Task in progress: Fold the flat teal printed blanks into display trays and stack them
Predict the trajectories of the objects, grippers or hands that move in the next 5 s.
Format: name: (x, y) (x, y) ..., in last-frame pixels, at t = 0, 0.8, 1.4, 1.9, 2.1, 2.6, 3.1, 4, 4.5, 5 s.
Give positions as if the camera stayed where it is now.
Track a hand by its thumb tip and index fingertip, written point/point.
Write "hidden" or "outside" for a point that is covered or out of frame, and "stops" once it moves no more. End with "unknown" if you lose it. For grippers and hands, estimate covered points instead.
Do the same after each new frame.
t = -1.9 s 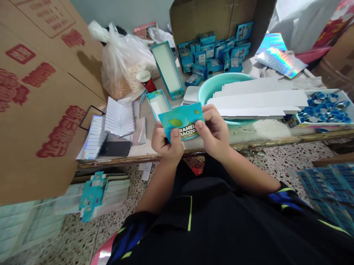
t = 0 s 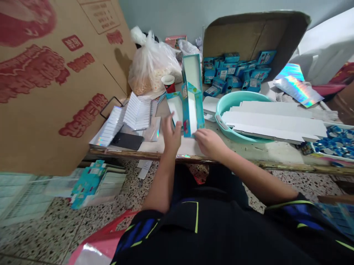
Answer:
teal printed display tray: (192, 110) (181, 102) (184, 113) (184, 111) (186, 111) (187, 116) (185, 113) (181, 107) stops
teal printed display tray: (274, 122) (274, 122) (274, 122) (274, 122) (274, 122) (274, 122) (274, 122) (274, 107) (182, 113) (207, 117)
stack of nested teal trays: (175, 108) (178, 116) (181, 123) (183, 120) (184, 121) (187, 125) (182, 122) (176, 115) stops
left hand: (182, 121)/(176, 116) (181, 128)/(177, 121) (173, 103)/(162, 92) (172, 103)/(171, 99) (173, 104)/(173, 100) (182, 109)/(177, 103) (160, 117)/(168, 117) (161, 115)/(161, 114) (191, 127)/(131, 77) (209, 124)/(204, 100)
right hand: (198, 140)/(190, 139) (176, 120)/(178, 121) (193, 133)/(194, 135) (192, 129)/(192, 131) (194, 129)/(193, 131) (202, 126)/(204, 135) (188, 132)/(192, 131) (292, 108)/(282, 107) (230, 116)/(231, 74) (255, 101)/(209, 99)

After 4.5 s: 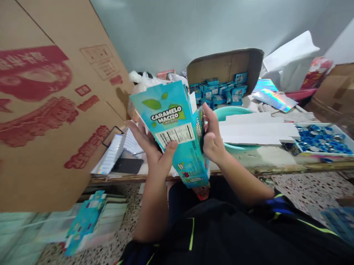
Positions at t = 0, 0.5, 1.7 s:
teal printed display tray: (174, 136) (197, 136) (203, 155)
left hand: (180, 147)/(134, 120) (196, 142)/(188, 125) (197, 177)/(194, 174)
right hand: (207, 135)/(203, 106) (220, 124)/(192, 124) (208, 180)/(202, 175)

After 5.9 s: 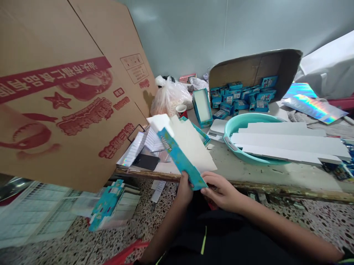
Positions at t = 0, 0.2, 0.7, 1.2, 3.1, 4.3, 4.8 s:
teal printed display tray: (183, 151) (199, 156) (207, 161) (206, 160) (205, 155) (208, 165) (208, 166)
right hand: (201, 190)/(200, 192) (213, 176)/(213, 182) (221, 174)/(212, 166) (215, 172)/(211, 170) (220, 165)/(213, 161) unknown

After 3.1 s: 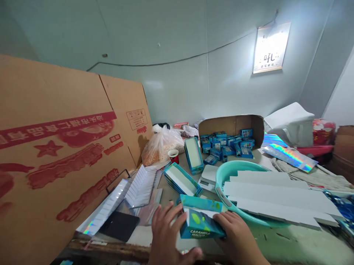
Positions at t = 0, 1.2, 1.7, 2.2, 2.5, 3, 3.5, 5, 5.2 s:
teal printed display tray: (200, 216) (205, 230) (205, 232) (248, 260) outside (199, 221) (200, 231) (191, 205) (202, 210)
left hand: (196, 246)/(182, 214) (203, 258)/(198, 258) (204, 254)/(191, 249) (219, 258)/(214, 227) (213, 243)/(212, 223) (201, 224)/(196, 224) (198, 258)/(190, 241) unknown

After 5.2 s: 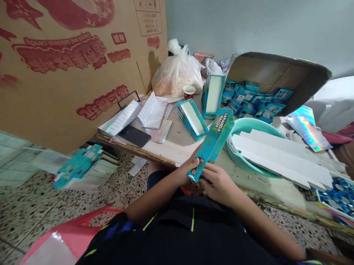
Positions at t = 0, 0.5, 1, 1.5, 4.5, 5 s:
teal printed display tray: (212, 145) (208, 101) (195, 112) (195, 116) stops
teal printed display tray: (279, 158) (279, 158) (279, 158) (279, 158) (239, 152) (271, 151)
left hand: (200, 158)/(209, 149) (192, 117)/(180, 108) (172, 110)/(168, 107) (187, 102)/(189, 100) (237, 157)/(235, 130) (262, 154)/(264, 137)
right hand: (199, 177)/(196, 183) (202, 132)/(202, 136) (195, 131)/(196, 136) (196, 131)/(199, 139) (265, 149)/(261, 140) unknown

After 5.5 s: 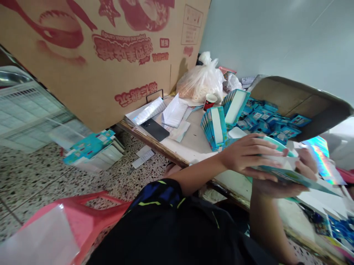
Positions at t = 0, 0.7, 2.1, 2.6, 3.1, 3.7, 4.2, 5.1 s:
teal printed display tray: (288, 171) (235, 160) (231, 161) (236, 155) (210, 124) (215, 153) (217, 153) (214, 153)
left hand: (270, 186)/(271, 171) (227, 167)/(226, 151) (208, 154)/(215, 155) unknown
right hand: (303, 187)/(296, 152) (240, 182)/(247, 175) (221, 182)/(214, 178) (220, 191)/(210, 188) (226, 163)/(219, 163) (229, 174)/(223, 160) (219, 169)/(217, 160) (218, 166)/(220, 169)

